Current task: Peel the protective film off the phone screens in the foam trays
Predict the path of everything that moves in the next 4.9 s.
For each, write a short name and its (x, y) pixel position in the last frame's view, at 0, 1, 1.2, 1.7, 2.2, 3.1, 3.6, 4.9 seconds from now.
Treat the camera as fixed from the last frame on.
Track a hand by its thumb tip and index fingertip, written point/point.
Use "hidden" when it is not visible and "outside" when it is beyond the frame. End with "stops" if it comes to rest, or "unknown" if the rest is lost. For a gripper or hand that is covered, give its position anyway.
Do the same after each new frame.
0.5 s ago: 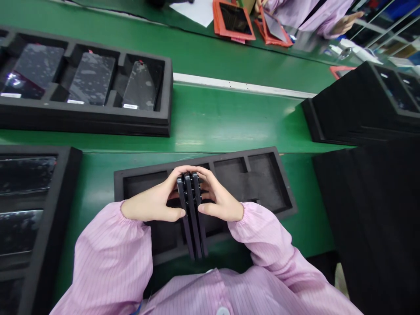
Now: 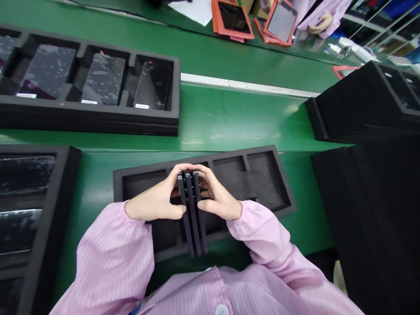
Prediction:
bunch of dark smartphones: (192, 213) (197, 213) (202, 214) (199, 213) (197, 214) (194, 213) (213, 271) (203, 235)
left hand: (183, 208)/(197, 169) (189, 207)/(203, 168) (194, 206)/(206, 170) (192, 193)/(203, 170) (190, 191)/(201, 170) (201, 189)/(198, 169) unknown
right hand: (197, 206)/(192, 167) (193, 202)/(196, 167) (197, 201)/(201, 170) (203, 193)/(198, 170) (200, 196)/(195, 169) (184, 217)/(196, 161) (199, 302)/(198, 231) (203, 215)/(198, 211)

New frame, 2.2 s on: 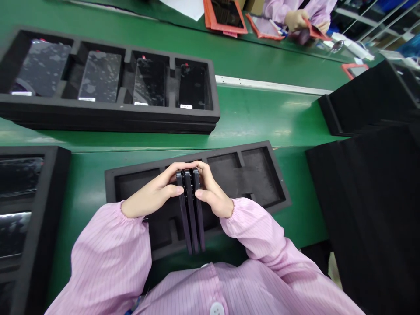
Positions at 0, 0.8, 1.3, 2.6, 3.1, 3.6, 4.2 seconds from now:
bunch of dark smartphones: (191, 210) (188, 210) (206, 265) (197, 231) (180, 218) (185, 209) (187, 205)
left hand: (184, 188)/(194, 166) (195, 186)/(192, 166) unknown
right hand: (193, 193)/(188, 166) (178, 214)/(190, 158) (192, 296)/(190, 227) (197, 212)/(191, 208) (185, 195)/(171, 202) (173, 182)/(177, 151) (175, 175)/(179, 165)

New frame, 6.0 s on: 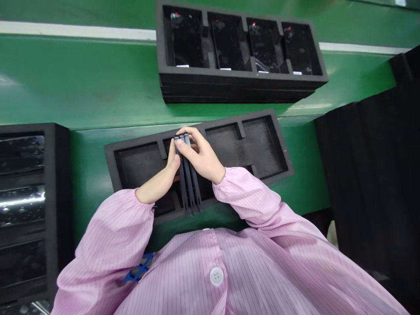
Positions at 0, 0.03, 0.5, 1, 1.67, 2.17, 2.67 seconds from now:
bunch of dark smartphones: (188, 175) (188, 174) (188, 175) (189, 206) (195, 206) (208, 199) (198, 199)
right hand: (176, 140)/(177, 135) (177, 140)/(177, 135) (180, 218)/(185, 163) (179, 244)/(200, 183) (221, 204)/(203, 144) (219, 215)/(196, 192) unknown

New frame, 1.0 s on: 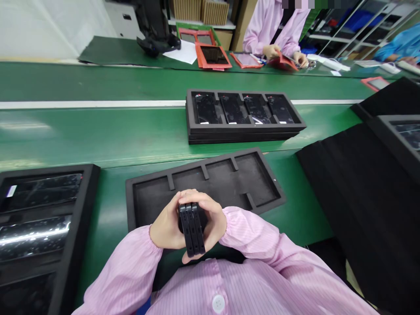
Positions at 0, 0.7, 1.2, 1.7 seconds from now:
bunch of dark smartphones: (192, 228) (197, 229) (207, 224) (199, 224)
left hand: (201, 237)/(181, 193) (201, 227)/(194, 202) (215, 235)/(231, 250) (182, 228)/(204, 234)
right hand: (183, 270)/(200, 207) (215, 221)/(202, 179) (217, 238)/(198, 219) unknown

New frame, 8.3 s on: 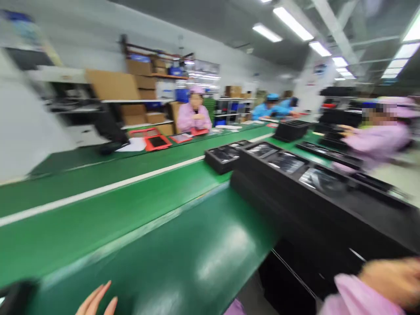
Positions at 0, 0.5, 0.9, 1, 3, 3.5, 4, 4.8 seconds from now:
four-slot black foam tray with phones: hidden hidden outside outside (184, 241) (176, 243) (177, 262) (177, 220)
clear protective screen film: hidden hidden outside outside (208, 212) (205, 212) (212, 225) (204, 240)

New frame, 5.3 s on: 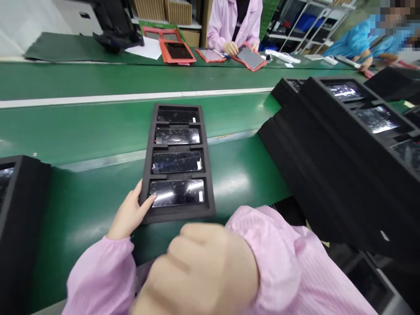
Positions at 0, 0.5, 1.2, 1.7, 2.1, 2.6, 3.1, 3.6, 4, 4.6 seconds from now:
four-slot black foam tray with phones: (189, 170) (183, 185) (195, 181) (190, 193) (193, 192) stops
clear protective screen film: (186, 197) (146, 218) (145, 190) (136, 206) (143, 204) (140, 202) (138, 202) (135, 203) (140, 197) (144, 198)

